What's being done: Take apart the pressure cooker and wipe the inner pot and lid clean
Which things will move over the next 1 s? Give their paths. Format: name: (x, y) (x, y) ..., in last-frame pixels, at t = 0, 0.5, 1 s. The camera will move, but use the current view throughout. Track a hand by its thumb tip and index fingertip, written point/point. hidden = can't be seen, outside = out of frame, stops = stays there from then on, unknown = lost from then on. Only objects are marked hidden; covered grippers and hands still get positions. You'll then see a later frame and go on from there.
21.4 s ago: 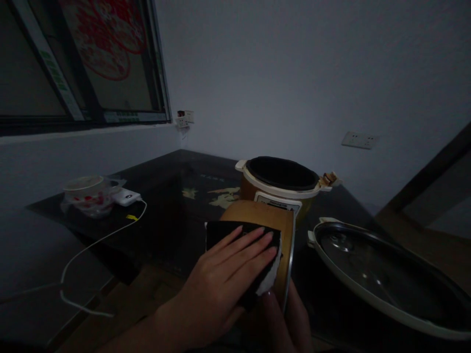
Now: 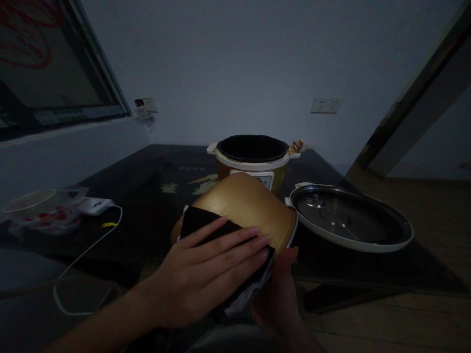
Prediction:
gold inner pot: (239, 230) (248, 248) (252, 252)
black and white cleaning cloth: (227, 255) (238, 221) (232, 221)
left hand: (236, 270)/(265, 257) (239, 233)/(274, 224) (229, 241)/(268, 221)
right hand: (283, 243)/(248, 236) (255, 265)/(247, 228) (251, 274)/(254, 235)

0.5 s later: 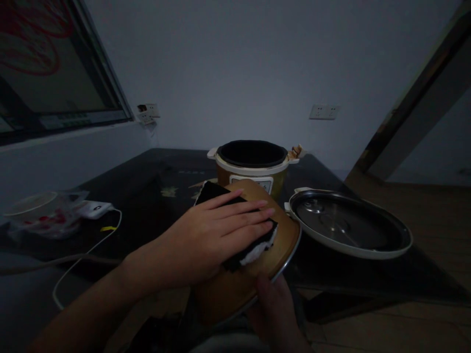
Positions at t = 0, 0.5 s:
left hand: (238, 238)/(272, 230) (229, 246)/(267, 227)
right hand: (253, 270)/(246, 233) (249, 279)/(253, 240)

